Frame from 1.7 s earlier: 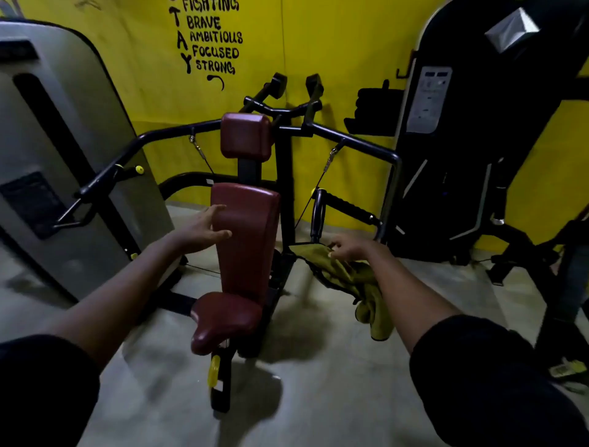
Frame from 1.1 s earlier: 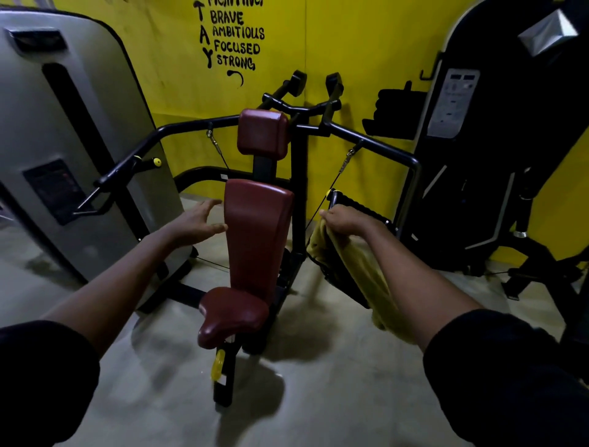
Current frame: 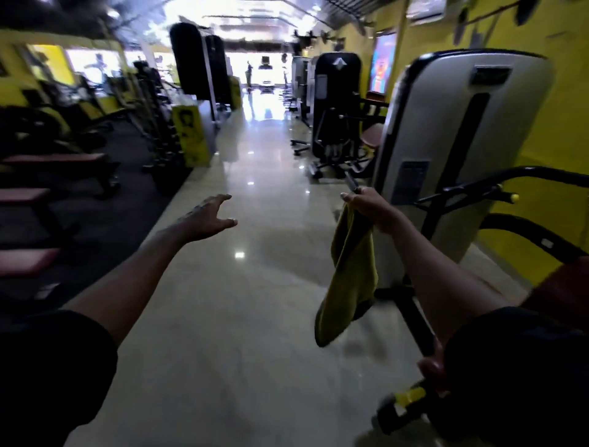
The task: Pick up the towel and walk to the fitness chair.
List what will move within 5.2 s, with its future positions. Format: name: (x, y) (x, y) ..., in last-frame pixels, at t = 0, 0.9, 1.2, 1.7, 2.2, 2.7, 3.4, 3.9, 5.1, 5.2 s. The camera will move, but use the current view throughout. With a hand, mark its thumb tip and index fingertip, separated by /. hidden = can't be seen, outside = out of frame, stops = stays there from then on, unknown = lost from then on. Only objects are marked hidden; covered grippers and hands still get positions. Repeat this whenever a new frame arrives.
yellow-green towel with dark backing: (350, 272) outside outside outside hidden hidden hidden hidden hidden hidden
left hand: (228, 225)/(221, 199) outside unknown
right hand: (335, 195)/(341, 203) outside outside unknown

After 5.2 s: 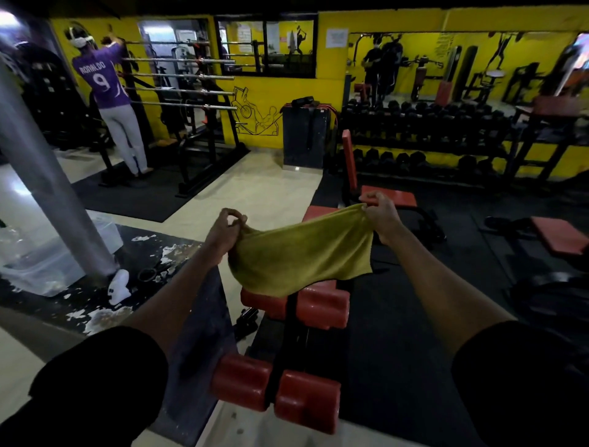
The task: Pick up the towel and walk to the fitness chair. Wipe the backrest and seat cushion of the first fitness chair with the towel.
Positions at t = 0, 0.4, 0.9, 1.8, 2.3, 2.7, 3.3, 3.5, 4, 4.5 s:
yellow-green towel with dark backing: (302, 251) (307, 252) (308, 238) (316, 232) (310, 235) (316, 238) (284, 255) (280, 278) (293, 327) (265, 355)
left hand: (253, 225)/(247, 219) (244, 237)/(248, 231) (250, 206)/(246, 208) (293, 194)/(291, 197) (300, 222)/(298, 202) (290, 254)/(294, 248) (274, 243)/(277, 236) (268, 259)/(271, 252) (227, 345)/(232, 346) (216, 377)/(211, 360)
right hand: (366, 210)/(361, 202) (361, 215)/(359, 204) (361, 212)/(363, 207) (331, 193)/(333, 192) (309, 219)/(313, 191) (317, 214)/(314, 201) (286, 263)/(300, 229) (273, 278)/(288, 263) (287, 321)/(277, 308) (256, 362)/(251, 347)

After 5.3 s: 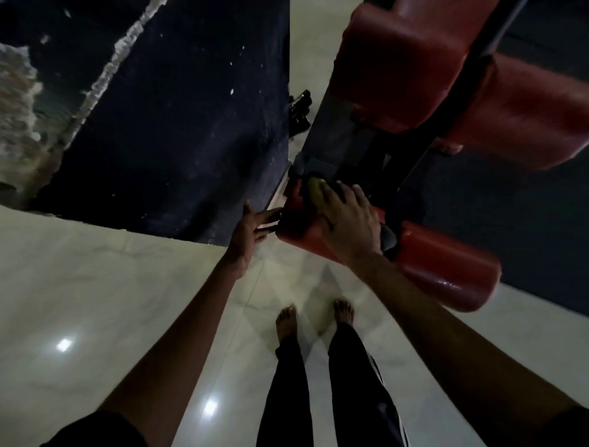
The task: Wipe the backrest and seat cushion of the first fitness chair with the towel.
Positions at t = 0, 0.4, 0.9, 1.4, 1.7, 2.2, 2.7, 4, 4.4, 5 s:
yellow-green towel with dark backing: (342, 210) (357, 211) (353, 210) (336, 216) (364, 221) (323, 219) (325, 223) (302, 265) (304, 264) (362, 242)
left hand: (252, 202)/(282, 208) (270, 195)/(286, 199) (280, 190)/(292, 187) (258, 164)/(295, 187) (283, 190)/(293, 189) (282, 179)/(295, 188) (291, 193)/(300, 179) (300, 187)/(305, 178) (310, 195)/(318, 184) (306, 189)/(309, 174)
right hand: (321, 214)/(325, 184) (317, 188)/(326, 179) (327, 195)/(334, 179) (306, 192)/(318, 181) (344, 198)/(353, 187) (294, 243)/(311, 211) (299, 241)/(315, 216) (333, 266)/(329, 256) (331, 263)/(329, 254) (326, 248)/(350, 227)

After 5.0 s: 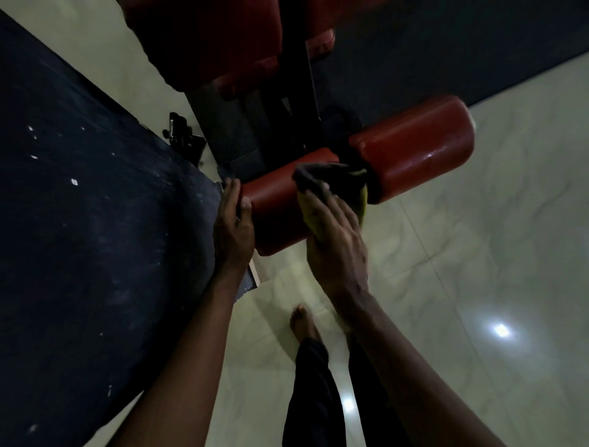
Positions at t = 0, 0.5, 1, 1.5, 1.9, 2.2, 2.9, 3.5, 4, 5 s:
yellow-green towel with dark backing: (335, 192) (317, 185) (300, 185) (356, 174) (405, 142) (418, 139) (429, 127) (450, 122) (447, 154) (407, 199)
left hand: (245, 196)/(237, 180) (235, 206)/(232, 190) (235, 201)/(234, 190) (290, 175)/(281, 164) (352, 156)/(341, 143) (355, 154)/(342, 137) (350, 154)/(339, 149) (358, 152)/(344, 133) (372, 143)/(352, 129) (422, 128)/(395, 108)
right hand: (312, 226)/(313, 190) (267, 196)/(260, 165) (253, 184)/(257, 156) (337, 140)/(333, 120) (375, 142)/(391, 98) (395, 131)/(387, 109) (389, 105)/(394, 96) (423, 86)/(424, 80) (421, 158)/(449, 136) (443, 177)/(437, 177)

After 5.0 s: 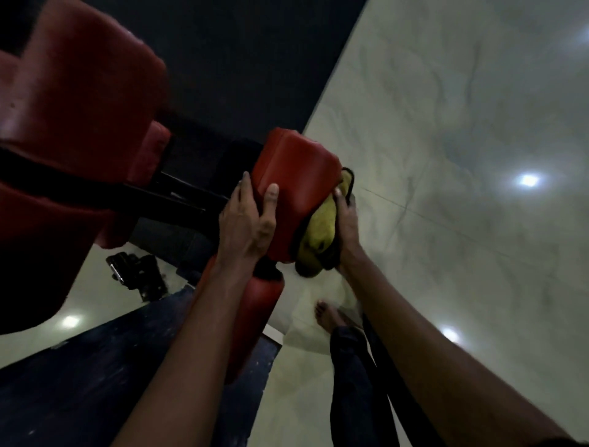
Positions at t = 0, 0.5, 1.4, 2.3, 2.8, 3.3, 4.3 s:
yellow-green towel with dark backing: (322, 229) (322, 231) (326, 167) (104, 119) outside outside outside
left hand: (272, 188)/(245, 172) (264, 181)/(247, 172) (254, 182)/(242, 172) (33, 230)/outside outside outside outside
right hand: (335, 190)/(333, 188) (326, 193)/(312, 196) (320, 159)/(315, 142) (39, 102)/(27, 79) outside outside outside

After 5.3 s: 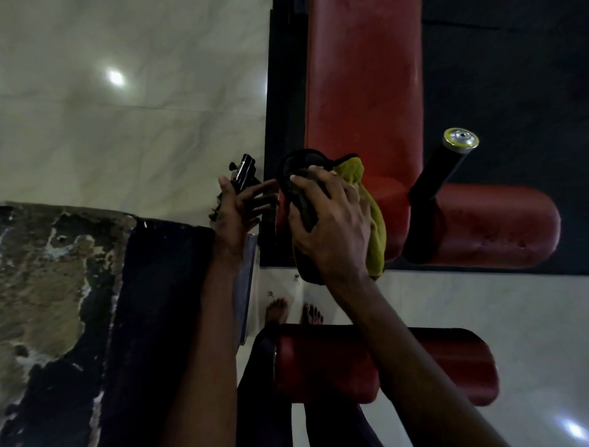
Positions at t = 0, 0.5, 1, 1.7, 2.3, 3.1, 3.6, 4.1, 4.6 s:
yellow-green towel with dark backing: (333, 212) (327, 231) (328, 227) (338, 241) (386, 226) (494, 233) (499, 227) (507, 228) (513, 208)
left hand: (216, 179)/(272, 184) (221, 157)/(268, 168) (278, 185)/(286, 173) (291, 188)/(290, 172) (325, 185)/(325, 171) (411, 204)/(390, 184) (409, 198)/(390, 184) (408, 199)/(392, 182) (458, 217)/(464, 194)
right hand: (293, 201)/(296, 177) (305, 257)/(298, 228) (301, 247)/(318, 212) (307, 268)/(318, 238) (370, 209)/(386, 178) (478, 201)/(478, 189) (484, 204)/(477, 190) (478, 192)/(470, 180) (477, 173)/(474, 166)

